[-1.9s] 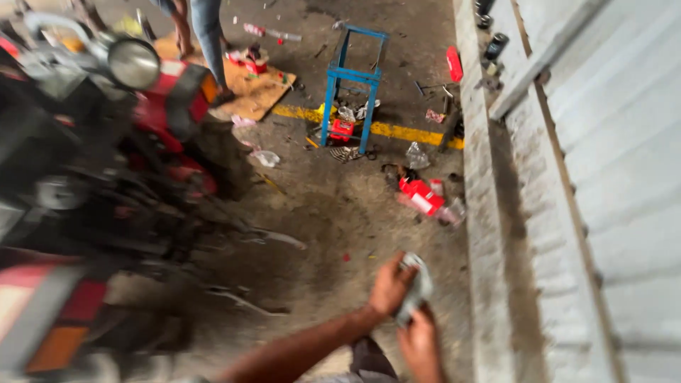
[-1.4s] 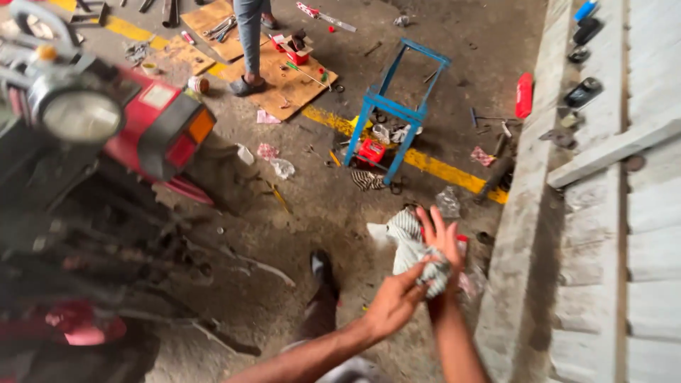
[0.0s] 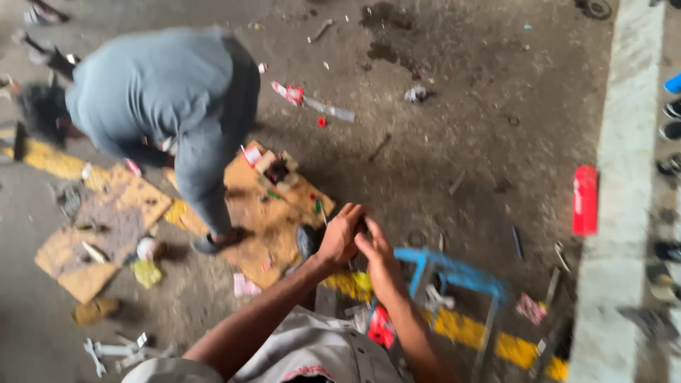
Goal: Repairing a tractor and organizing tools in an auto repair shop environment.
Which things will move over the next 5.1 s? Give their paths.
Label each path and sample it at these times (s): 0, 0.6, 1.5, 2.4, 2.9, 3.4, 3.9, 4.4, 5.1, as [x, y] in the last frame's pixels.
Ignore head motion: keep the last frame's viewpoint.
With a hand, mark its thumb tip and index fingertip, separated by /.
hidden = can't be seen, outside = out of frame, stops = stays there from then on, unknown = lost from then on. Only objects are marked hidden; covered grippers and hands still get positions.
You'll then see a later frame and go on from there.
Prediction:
grey-green striped rag: hidden hidden [333, 108] outside [394, 71] [497, 213] outside outside outside
red plastic cap: [321, 122] [321, 122] [331, 104] outside [349, 95] [381, 247] outside outside outside
left hand: [364, 228]/[371, 207] [329, 90]/[325, 82] [333, 98]/[330, 98] outside [395, 76]/[373, 75] [488, 255]/[458, 276] outside outside outside
right hand: [361, 240]/[362, 220] [382, 69]/[376, 73] [357, 82]/[356, 86] outside [359, 61]/[351, 88] [390, 228]/[388, 259] outside outside outside

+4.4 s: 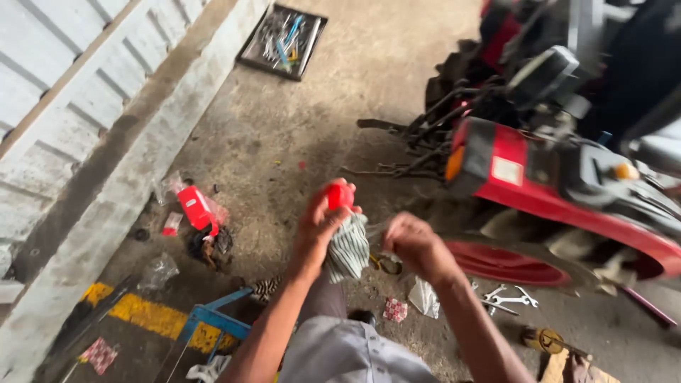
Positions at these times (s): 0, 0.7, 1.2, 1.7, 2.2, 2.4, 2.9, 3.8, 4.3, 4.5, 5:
grey-green striped rag: [347, 247] outside outside outside outside outside outside outside outside outside outside
red plastic cap: [340, 196] outside outside outside outside outside outside outside outside outside outside
left hand: [346, 210]/[341, 184] outside outside outside outside outside outside outside outside outside outside
right hand: [391, 233]/[385, 234] outside outside outside outside outside outside outside outside outside outside

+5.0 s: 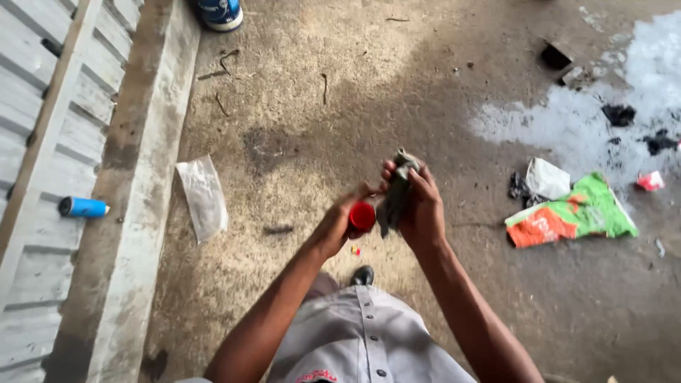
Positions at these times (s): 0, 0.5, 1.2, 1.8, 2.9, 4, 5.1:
grey-green striped rag: [396, 194] [376, 23] outside outside outside outside hidden
red plastic cap: [362, 216] outside outside outside outside outside hidden
left hand: [360, 183]/[383, 194] outside outside outside outside outside outside
right hand: [416, 178]/[407, 160] [375, 3]/[369, 6] outside outside outside outside outside

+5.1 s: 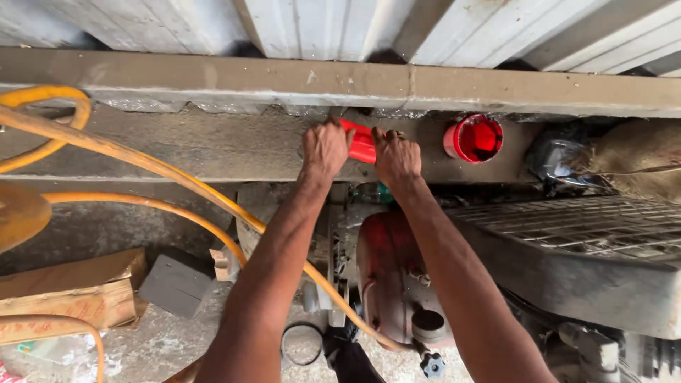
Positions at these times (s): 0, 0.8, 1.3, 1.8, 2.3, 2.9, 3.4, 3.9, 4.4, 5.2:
red plastic cap: hidden hidden hidden hidden [334, 182] [333, 184] [348, 193] hidden hidden hidden
red plastic oil bottle: [361, 143] [361, 147] [361, 148] [358, 148] [352, 151] [350, 149] [352, 150] [347, 149] [365, 148] [363, 152]
left hand: [353, 132]/[334, 124] [338, 150]/[343, 124] [347, 153]/[328, 128] [339, 147]/[317, 138] [341, 190]/[320, 147] [344, 189]/[320, 148] [357, 202]/[328, 161] [355, 201]/[347, 177] [359, 198]/[349, 191] [363, 198]/[355, 193]
right hand: [383, 153]/[380, 137] [385, 157]/[380, 136] [384, 154]/[380, 139] [378, 159]/[391, 142] [340, 154]/[344, 134] [327, 158]/[330, 138] [327, 162]/[342, 133] [324, 141]/[350, 148] [334, 150]/[335, 135] [333, 143]/[352, 125]

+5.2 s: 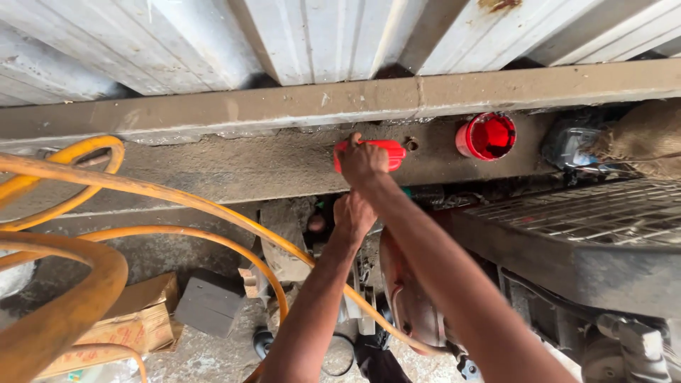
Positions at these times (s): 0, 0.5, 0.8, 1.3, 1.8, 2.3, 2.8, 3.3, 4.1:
grey-green striped rag: hidden hidden [361, 277] outside outside hidden hidden hidden hidden
red plastic cap: hidden [369, 208] [366, 230] outside outside hidden hidden hidden hidden
red plastic oil bottle: [377, 154] [364, 160] [387, 168] [314, 359] hidden hidden hidden hidden hidden
left hand: [379, 199]/[371, 195] [378, 220]/[355, 189] [357, 238]/[370, 222] outside outside unknown
right hand: [345, 149]/[362, 129] [395, 163]/[385, 147] [418, 162]/[407, 143] outside outside unknown

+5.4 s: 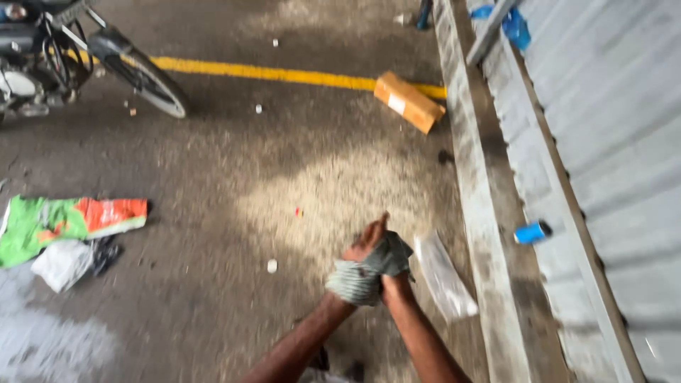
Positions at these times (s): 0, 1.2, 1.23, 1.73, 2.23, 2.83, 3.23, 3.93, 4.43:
grey-green striped rag: [370, 268] outside outside outside outside outside outside outside outside
left hand: [378, 236]/[375, 212] outside outside outside outside outside outside outside outside
right hand: [379, 250]/[373, 248] outside outside outside outside outside outside outside outside

